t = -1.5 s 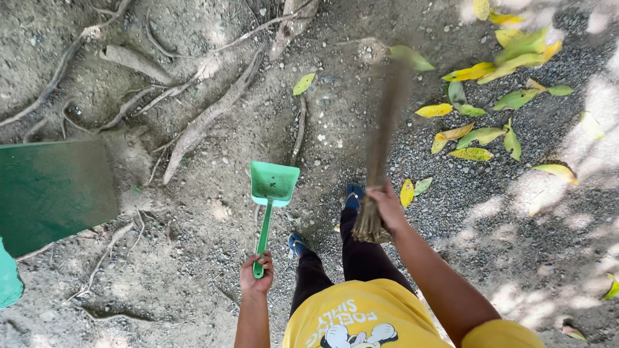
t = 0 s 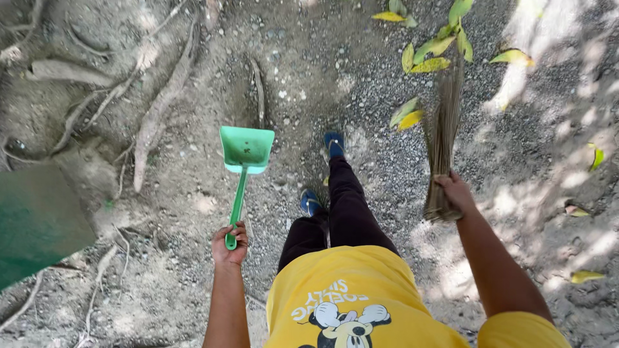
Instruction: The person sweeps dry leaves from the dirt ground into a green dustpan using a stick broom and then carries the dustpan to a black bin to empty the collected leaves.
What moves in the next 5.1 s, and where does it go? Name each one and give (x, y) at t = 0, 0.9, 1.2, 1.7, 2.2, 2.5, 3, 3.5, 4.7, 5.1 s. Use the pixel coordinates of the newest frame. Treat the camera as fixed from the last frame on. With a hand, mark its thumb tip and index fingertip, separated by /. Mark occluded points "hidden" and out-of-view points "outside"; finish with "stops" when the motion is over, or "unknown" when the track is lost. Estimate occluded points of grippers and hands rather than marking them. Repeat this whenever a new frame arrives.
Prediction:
green plastic dustpan: (245, 161) (293, 222) (319, 223) (313, 212) (321, 181) (331, 169) (355, 228) (357, 271) (383, 236) (394, 170)
brown stick broom: (445, 145) (496, 262) (488, 253) (505, 215) (554, 95) (559, 89) (508, 138) (480, 195) (487, 92) (493, 68)
left hand: (230, 225)/(237, 220) (286, 270)/(292, 263) (305, 273)/(310, 261) (308, 262)/(312, 253) (316, 228)/(319, 223) (348, 241)/(346, 235) (403, 275)/(398, 265) (419, 322)/(409, 309) (432, 268)/(428, 264) (436, 227)/(425, 215)
right hand: (433, 176)/(439, 168) (499, 279)/(486, 276) (506, 219)/(492, 218) (519, 218)/(507, 218) (561, 136)/(543, 139) (573, 68)/(549, 73) (553, 139)/(546, 146) (534, 211)/(523, 208) (494, 128)/(488, 130) (516, 81)/(510, 87)

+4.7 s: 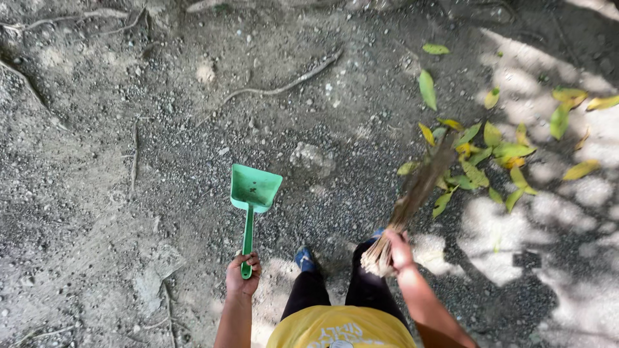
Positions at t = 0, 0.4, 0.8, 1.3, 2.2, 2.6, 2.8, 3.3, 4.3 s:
green plastic dustpan: (253, 197) (312, 163) (302, 134) (258, 105) (361, 32) (344, 6) outside outside outside
brown stick broom: (411, 203) (431, 203) (460, 206) (380, 153) (493, 106) (436, 41) (437, 29) outside outside
light green leaf: (435, 49) (435, 49) (435, 49) (435, 49) (435, 49) (436, 38) (479, 24) (479, 24) hidden
left hand: (247, 253)/(248, 250) (284, 218)/(290, 210) (278, 193)/(283, 189) (241, 163)/(246, 162) (319, 74)/(324, 77) (299, 33)/(303, 37) outside outside outside
right hand: (389, 228)/(385, 227) (431, 224)/(425, 226) (442, 235)/(435, 232) (393, 180)/(383, 175) (468, 116)/(456, 118) (435, 57)/(424, 61) (426, 31)/(414, 37) outside outside

